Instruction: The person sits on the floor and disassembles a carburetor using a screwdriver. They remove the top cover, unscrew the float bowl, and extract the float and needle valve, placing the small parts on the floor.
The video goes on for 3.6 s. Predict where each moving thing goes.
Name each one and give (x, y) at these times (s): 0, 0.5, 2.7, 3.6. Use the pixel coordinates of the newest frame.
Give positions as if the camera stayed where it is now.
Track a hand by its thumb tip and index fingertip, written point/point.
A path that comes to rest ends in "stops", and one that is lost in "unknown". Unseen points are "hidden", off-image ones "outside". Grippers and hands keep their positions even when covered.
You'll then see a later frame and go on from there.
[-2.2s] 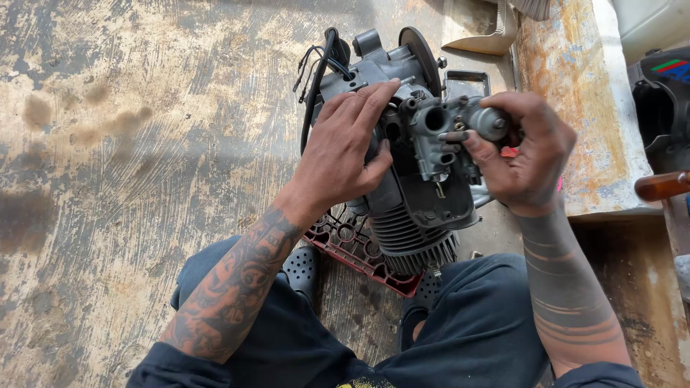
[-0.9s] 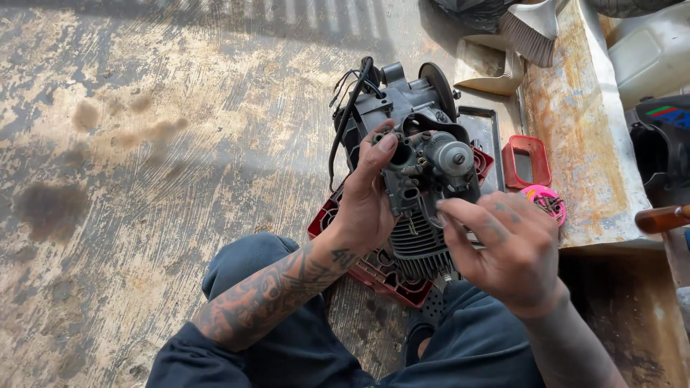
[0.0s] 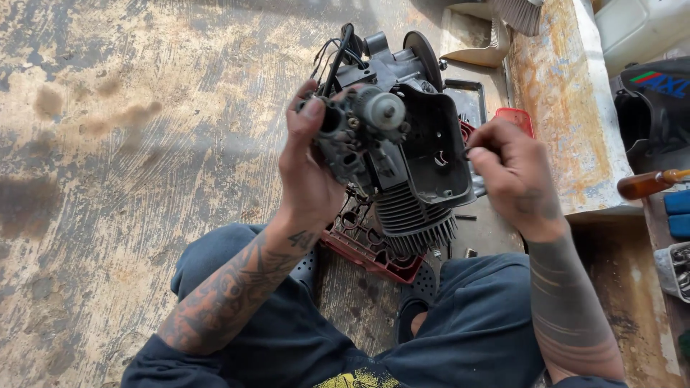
grey metal carburetor: (359, 129) (317, 124) (245, 169) (274, 170)
left hand: (315, 114)/(316, 78) (264, 110)/(275, 77) (245, 163)/(244, 135) (237, 157)/(270, 131)
right hand: (478, 154)/(467, 153) (417, 175)/(412, 166) (412, 235)/(418, 235) (426, 266)/(430, 256)

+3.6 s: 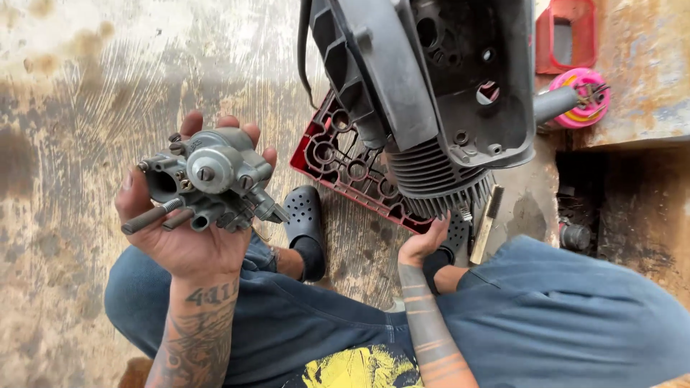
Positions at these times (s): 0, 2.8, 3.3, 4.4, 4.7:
grey metal carburetor: (207, 181) (323, 239) (337, 249) (329, 276) (364, 295)
left hand: (134, 178)/(194, 114) (295, 217)/(323, 192) (315, 224)/(327, 195) (302, 257)/(324, 213) (329, 282)/(360, 214)
right hand: (439, 225)/(446, 211) (556, 191)/(559, 189) (432, 194)/(431, 189) (451, 197)/(455, 191) (596, 235)/(605, 230)

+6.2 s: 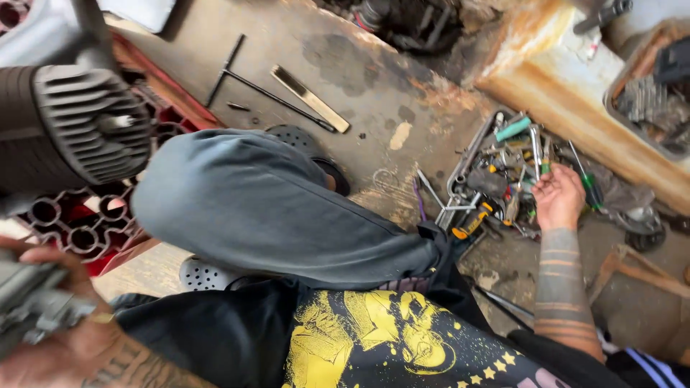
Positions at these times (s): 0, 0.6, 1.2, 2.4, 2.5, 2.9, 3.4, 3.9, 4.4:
grey metal carburetor: (30, 302) (85, 319) (90, 299) (21, 336) (21, 345) outside outside outside outside
left hand: outside (66, 301)/(58, 265) (72, 272)/(62, 241) outside outside outside outside outside outside
right hand: (556, 171)/(554, 164) (501, 223)/(502, 223) (528, 212)/(532, 212) unknown

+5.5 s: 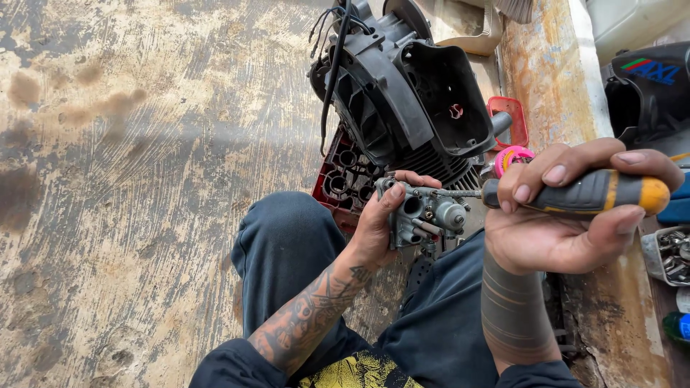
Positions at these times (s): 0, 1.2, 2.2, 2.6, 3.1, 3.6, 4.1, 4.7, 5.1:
grey metal carburetor: (423, 213) (415, 209) (391, 177) (383, 168) (399, 202) (411, 212) (417, 218) (412, 215) (401, 202)
black and yellow screwdriver: (550, 194) (532, 196) (528, 297) (568, 318) (590, 206) (554, 218) (548, 229) (517, 204) (489, 175)
left hand: (399, 186)/(421, 182) (398, 183)/(410, 181) (362, 151)/(392, 146) (355, 149)/(378, 139) (384, 189)/(396, 173) (397, 193)/(410, 182) (403, 198)/(416, 190) (393, 185)/(416, 186) (379, 174)/(401, 173)
right hand: (645, 217)/(628, 162) (611, 199)/(559, 180) (411, 297)/(441, 305) (439, 305)/(467, 320) (625, 224)/(620, 217) (685, 269)/(626, 220) (670, 294)/(592, 229) (618, 240)/(605, 176) (492, 191)/(565, 157)

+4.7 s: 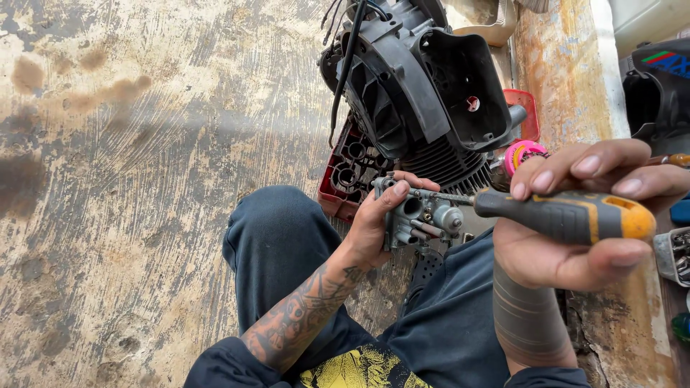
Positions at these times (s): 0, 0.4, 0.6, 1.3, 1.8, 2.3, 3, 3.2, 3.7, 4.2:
grey metal carburetor: (419, 216) (409, 202) (403, 200) (403, 200) (406, 202) stops
black and yellow screwdriver: (534, 211) (505, 180) (494, 182) (502, 165) (508, 177) (510, 185) (512, 186) (515, 175) stops
left hand: (402, 184)/(424, 186) (387, 173)/(409, 173) (381, 169)/(407, 170) (380, 172)/(402, 170) (382, 175)/(401, 170) (383, 175)/(403, 171) (384, 174)/(406, 172) (384, 176)/(405, 171) (390, 176)/(410, 174) (388, 176)/(414, 174)
right hand: (642, 255)/(628, 186) (508, 198)/(585, 164) (505, 203)/(561, 151) (529, 182)/(598, 140) (525, 205)/(611, 160) (546, 208)/(617, 186) (572, 218)/(616, 174) (608, 193)/(629, 151) (569, 210)/(643, 158) (601, 195)/(639, 156)

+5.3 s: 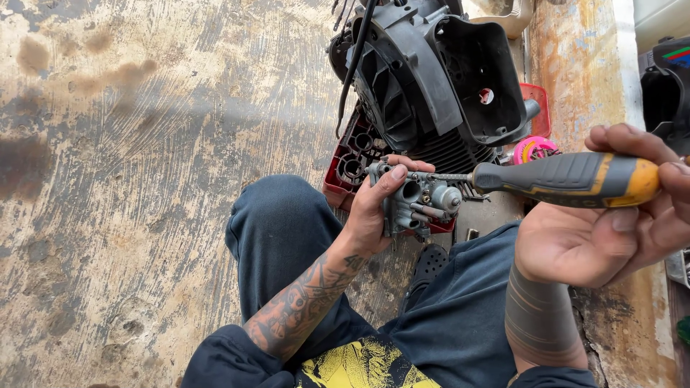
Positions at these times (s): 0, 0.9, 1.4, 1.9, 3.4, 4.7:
black and yellow screwdriver: (539, 180) (539, 189) (537, 182) (536, 182) (584, 188) (570, 217)
left hand: (399, 170)/(422, 169) (401, 171)/(424, 170) (399, 169)/(424, 169) (399, 170)/(424, 169) (390, 169)/(412, 166) (388, 167)/(408, 161)
right hand: (633, 217)/(672, 166) (592, 242)/(661, 194) (596, 210)/(662, 176) (611, 219)/(663, 166) (670, 199)/(679, 173) (586, 211)/(665, 203)

